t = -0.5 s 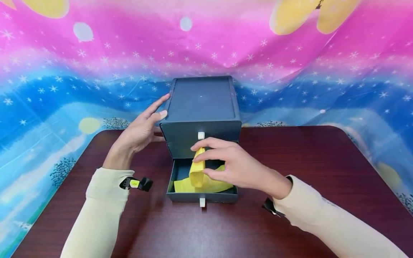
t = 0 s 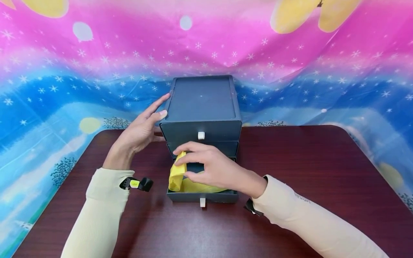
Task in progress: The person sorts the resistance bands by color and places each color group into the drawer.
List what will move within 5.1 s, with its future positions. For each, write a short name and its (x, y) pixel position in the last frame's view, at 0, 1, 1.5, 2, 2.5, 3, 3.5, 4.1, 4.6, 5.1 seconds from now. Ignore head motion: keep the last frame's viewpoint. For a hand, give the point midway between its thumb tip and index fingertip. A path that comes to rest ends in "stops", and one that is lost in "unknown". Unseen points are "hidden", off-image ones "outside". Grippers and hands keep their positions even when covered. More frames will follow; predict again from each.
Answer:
yellow resistance band: (177, 173) (202, 179) (203, 179) (206, 181) (206, 177) (206, 177) (206, 177) (206, 177) hidden hidden
dark blue drawer with white handle: (202, 188) (202, 188) (202, 188) (202, 188) (202, 188) (203, 187) (202, 186) (204, 178) (203, 167) hidden
right hand: (183, 173) (221, 181) (224, 182) (224, 180) (214, 198) (204, 209) (203, 206) (202, 193) (204, 175) unknown

